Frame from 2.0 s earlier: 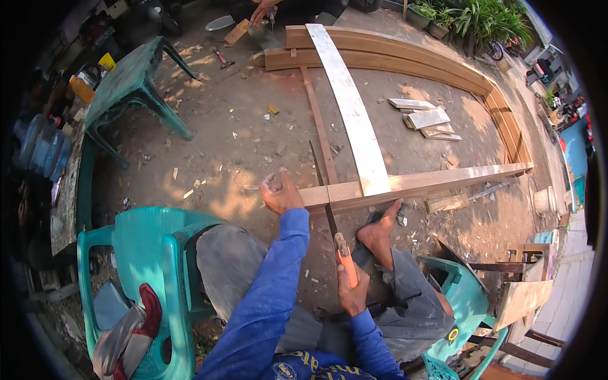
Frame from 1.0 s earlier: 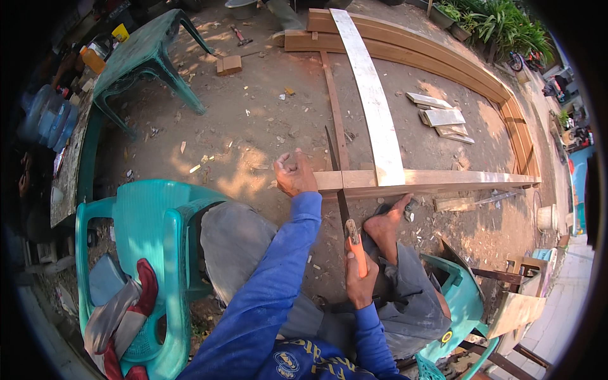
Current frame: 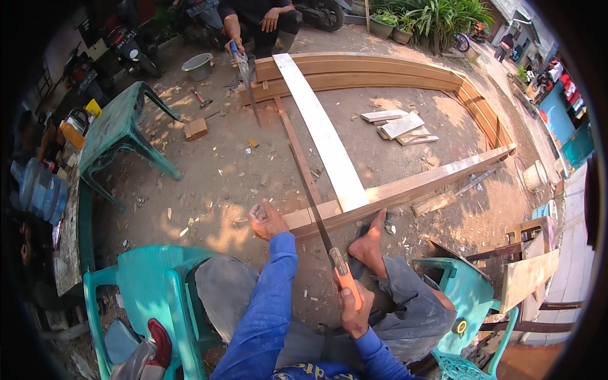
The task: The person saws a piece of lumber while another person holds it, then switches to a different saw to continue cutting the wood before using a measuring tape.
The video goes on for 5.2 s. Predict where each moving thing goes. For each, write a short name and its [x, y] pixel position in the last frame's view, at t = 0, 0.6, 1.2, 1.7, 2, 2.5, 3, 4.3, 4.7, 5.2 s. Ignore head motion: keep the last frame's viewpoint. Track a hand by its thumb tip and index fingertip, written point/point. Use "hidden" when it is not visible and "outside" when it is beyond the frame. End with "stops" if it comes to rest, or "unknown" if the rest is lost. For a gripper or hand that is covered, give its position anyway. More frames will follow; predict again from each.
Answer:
orange-handled hand saw: [327, 242] [315, 128] [320, 134] stops
blue-handled hand saw: [247, 81] [247, 81] [264, 84] [290, 42] [381, 95] [359, 200] [359, 216] [338, 248] stops
left hand: [264, 200]/[259, 205] [272, 206]/[267, 210] [280, 207]/[274, 212] [281, 204]/[277, 209] [261, 194]/[258, 198] [332, 255]/[334, 255] [354, 269]/[363, 273] [305, 234]/[310, 224] stops
right hand: [343, 289]/[342, 289] [317, 162]/[327, 157] [265, 106]/[254, 104] [265, 44]/[265, 41] [377, 39]/[379, 47] [389, 187]/[386, 176] [402, 273]/[390, 270] [385, 285]/[382, 296] stops

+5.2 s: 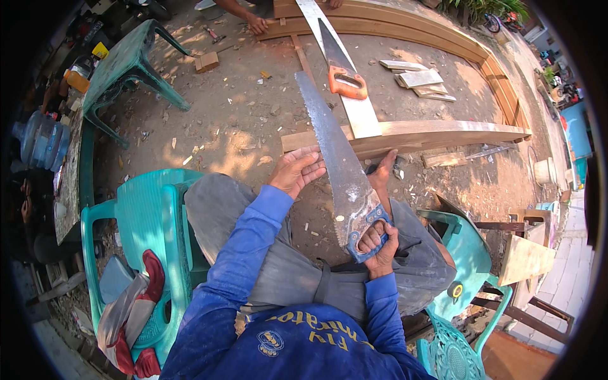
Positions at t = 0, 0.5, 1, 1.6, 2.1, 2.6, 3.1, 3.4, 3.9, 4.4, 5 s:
blue-handled hand saw: [344, 177] [357, 186] [345, 216] [349, 222] [348, 221] [340, 210] [324, 155] [325, 155] [317, 163] [324, 169] [325, 159]
left hand: [314, 155]/[319, 149] [277, 112]/[269, 116] [288, 121]/[280, 123] [280, 119]/[271, 125] [276, 117]/[267, 124] [272, 123]/[264, 130] [277, 121]/[269, 127] [278, 118]/[270, 122] [244, 15]/[214, 17] [389, 130]/[392, 104] [280, 107]/[268, 106]
right hand: [388, 223]/[383, 234] [366, 237]/[370, 240] [354, 267]/[360, 270] [360, 269]/[365, 271] [361, 273]/[363, 273] [351, 259]/[353, 262] [334, 196]/[336, 196] [331, 195]/[334, 195] [318, 192]/[322, 192] [320, 188]/[329, 189] [325, 191]/[338, 168]

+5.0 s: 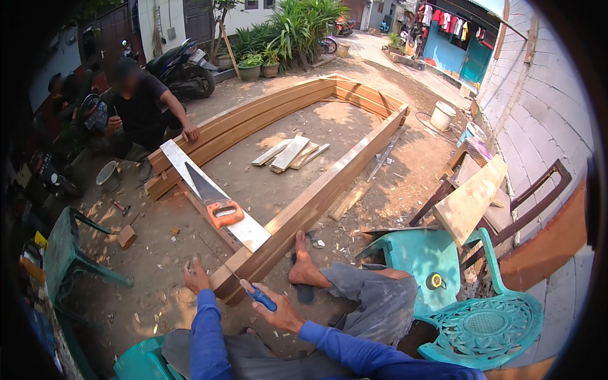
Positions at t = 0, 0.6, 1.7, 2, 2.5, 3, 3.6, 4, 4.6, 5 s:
blue-handled hand saw: [242, 282] [242, 282] [275, 310] [241, 277] [243, 276] [248, 283] [254, 289] [242, 276] [246, 286] [247, 282]
left hand: [196, 256]/[188, 259] [203, 264]/[198, 268] [202, 264]/[202, 270] [200, 259]/[201, 267] [200, 257]/[200, 265] [198, 258]/[199, 267] [194, 263]/[196, 271] [197, 261]/[198, 268] [190, 264]/[193, 271] [192, 265]/[195, 274]
right hand: [257, 304]/[257, 281] [263, 304]/[261, 285] [310, 336]/[303, 315] [262, 295]/[260, 279] [266, 294]/[263, 278] [270, 302]/[266, 284] [279, 311]/[276, 293] [260, 294]/[256, 276] [268, 306]/[264, 285] [266, 307]/[261, 286]

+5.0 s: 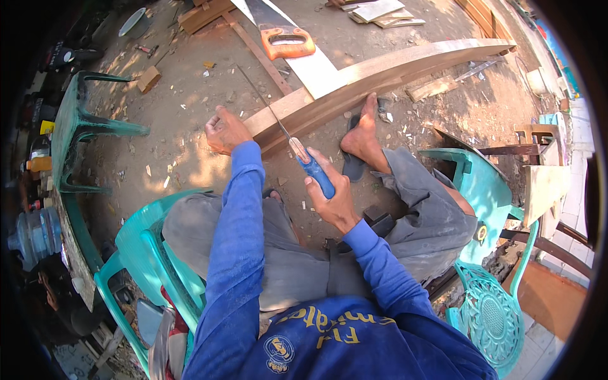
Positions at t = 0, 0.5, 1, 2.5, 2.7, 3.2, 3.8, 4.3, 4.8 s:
blue-handled hand saw: [292, 141] [296, 152] [290, 140] [289, 137] stops
left hand: [218, 108]/[220, 120] [218, 106]/[221, 117] [214, 113]/[218, 120] [228, 111]/[232, 118] stops

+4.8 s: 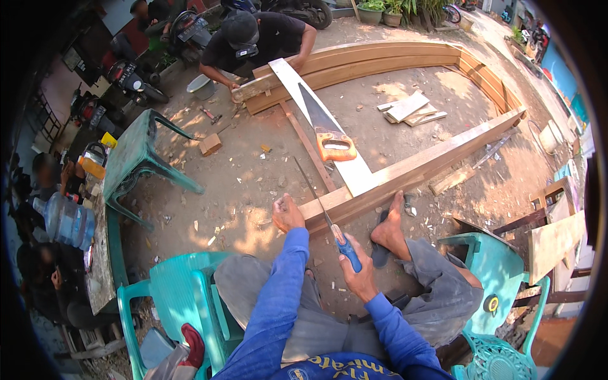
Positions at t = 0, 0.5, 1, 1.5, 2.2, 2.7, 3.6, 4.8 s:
blue-handled hand saw: [331, 223] [332, 223] [333, 223] [375, 211] [397, 91] [414, 108] [412, 119] [414, 211]
pale wooden offcut plank: [408, 107] [408, 107] [408, 107] [408, 107] [408, 107] [411, 114] [407, 123] [407, 123]
left hand: [286, 195]/[285, 201] [287, 195]/[288, 201] [287, 193]/[286, 199] [283, 196]/[282, 199] [280, 210]/[271, 215] [278, 210]/[271, 216] [281, 209]/[276, 214] [289, 195]/[284, 199]
right hand: [343, 256]/[349, 234] [344, 257]/[350, 234] [345, 257]/[351, 236] [399, 268]/[404, 242] [401, 98]/[408, 92] [413, 100]/[421, 100] [428, 115]/[431, 120] [420, 241]/[418, 236]

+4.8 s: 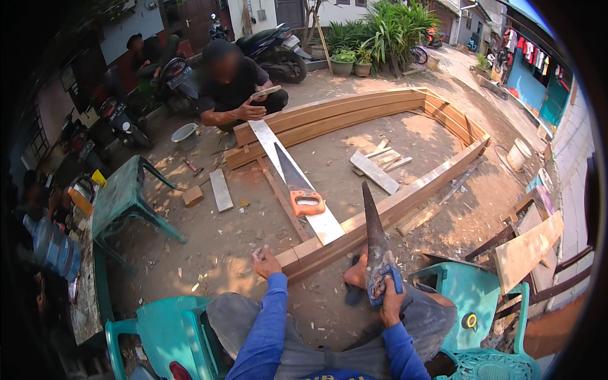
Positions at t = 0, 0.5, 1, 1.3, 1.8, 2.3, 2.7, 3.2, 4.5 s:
blue-handled hand saw: [379, 252] [380, 251] [380, 252] [379, 251] [378, 250] [379, 252] [379, 252] [379, 251] [526, 293]
left hand: [266, 245]/[262, 249] [267, 246]/[263, 249] [268, 245]/[264, 248] [268, 246]/[264, 249] [267, 245]/[264, 248] [269, 245]/[265, 248] [270, 245]/[267, 248] [271, 244]/[268, 247] [285, 239]/[284, 242]
right hand: [387, 276]/[385, 273] [387, 277]/[384, 276] [388, 277]/[385, 277] [388, 277]/[386, 276] [388, 277]/[385, 281] [389, 277]/[386, 277] [388, 276]/[388, 267] [388, 275]/[386, 272] [533, 321]/[521, 312]

